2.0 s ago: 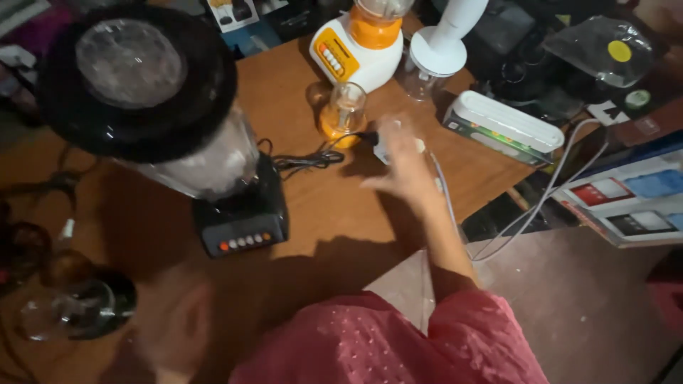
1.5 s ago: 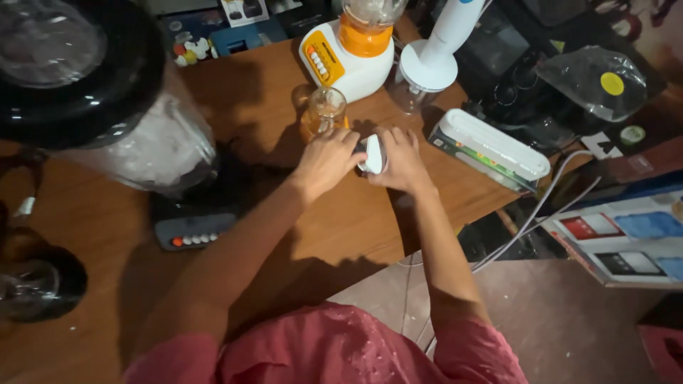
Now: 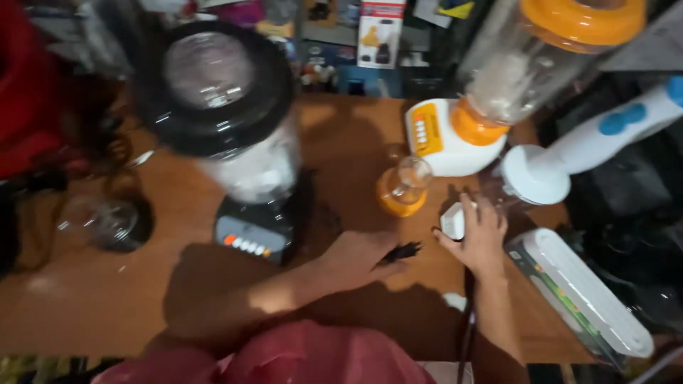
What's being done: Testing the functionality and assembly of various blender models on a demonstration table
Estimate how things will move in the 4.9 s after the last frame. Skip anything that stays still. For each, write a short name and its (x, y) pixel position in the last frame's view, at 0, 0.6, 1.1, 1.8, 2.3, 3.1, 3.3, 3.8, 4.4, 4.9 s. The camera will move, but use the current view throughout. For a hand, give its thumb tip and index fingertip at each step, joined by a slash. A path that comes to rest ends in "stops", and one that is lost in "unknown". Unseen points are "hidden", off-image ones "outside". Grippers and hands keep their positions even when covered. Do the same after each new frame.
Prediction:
black blender with clear jar: (248, 165) (248, 165) (248, 165) (248, 165) (239, 167) (268, 162) (261, 162) (256, 157) (175, 130) (182, 137)
black power cord with plug: (397, 254) (403, 199) (377, 252) (160, 281) (249, 188) (223, 185) hidden hidden hidden hidden
left hand: (407, 265)/(393, 248) (400, 219)/(395, 219) (357, 273)/(361, 258) (179, 278)/(199, 267) (218, 184)/(227, 164) (227, 198)/(207, 176) (221, 201)/(199, 175) (209, 216)/(189, 182) (173, 223)/(113, 191) (117, 237)/(40, 207)
right hand: (437, 238)/(465, 193) (401, 270)/(436, 234) (363, 265)/(367, 258) (225, 297)/(226, 280) (262, 265)/(273, 242) (280, 205)/(310, 190) (274, 207)/(316, 191) (286, 204)/(308, 175) (218, 167)/(245, 141) (211, 173)/(230, 141)

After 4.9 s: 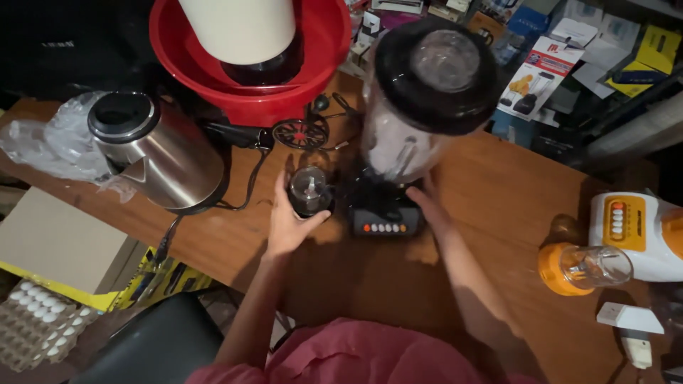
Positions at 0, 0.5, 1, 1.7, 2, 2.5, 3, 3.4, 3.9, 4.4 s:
black blender with clear jar: (403, 147) (357, 155) (345, 151) stops
small clear grinder cup with black base: (309, 192) (276, 187) (264, 189) stops
small clear grinder cup with orange base: (582, 268) (582, 268) (582, 268) (578, 267) (568, 266) (660, 376) outside outside stops
white and orange blender: (653, 235) (653, 235) (653, 235) (653, 235) (653, 235) (653, 235) (653, 235) (653, 235) (653, 235) outside
left hand: (329, 215)/(281, 167) (295, 204)/(256, 174) (282, 199)/(280, 186) (407, 289)/(406, 310) (402, 289)/(399, 309) (414, 270)/(413, 291) (461, 272)/(453, 292) (461, 260)/(453, 278) (640, 237)/(644, 195) (658, 200)/(633, 185)
right hand: (403, 184)/(419, 158) (368, 187)/(393, 165) (394, 209)/(413, 186) (571, 265)/(659, 273) (566, 270)/(627, 261) outside outside outside (680, 283)/outside (642, 242)/outside

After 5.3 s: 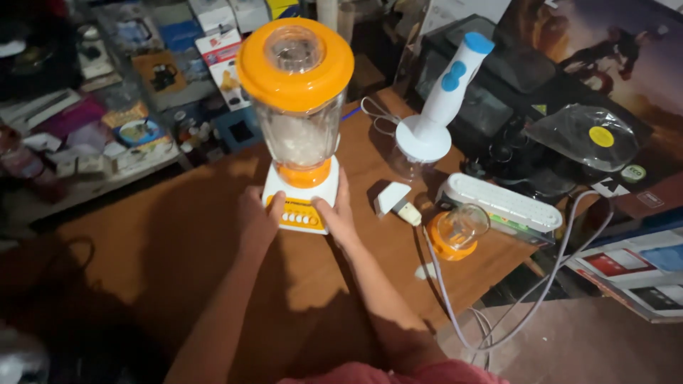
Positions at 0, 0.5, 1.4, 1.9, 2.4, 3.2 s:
white and orange blender: (302, 155) (250, 246) (246, 300) (234, 302) (209, 347) (220, 313)
orange blender lid with clear cap: (295, 62) (208, 172) (204, 227) (174, 252) (160, 266) (205, 140)
left hand: (284, 195)/(269, 193) (242, 302)/(212, 295) (240, 362)/(208, 340) (240, 352)/(141, 312) (228, 334)/(86, 244) (250, 309)/(99, 247)
right hand: (311, 198)/(341, 166) (278, 290)/(297, 237) (285, 333)/(285, 273) (275, 327)/(308, 204) outside/(44, 247) (224, 280)/(119, 87)

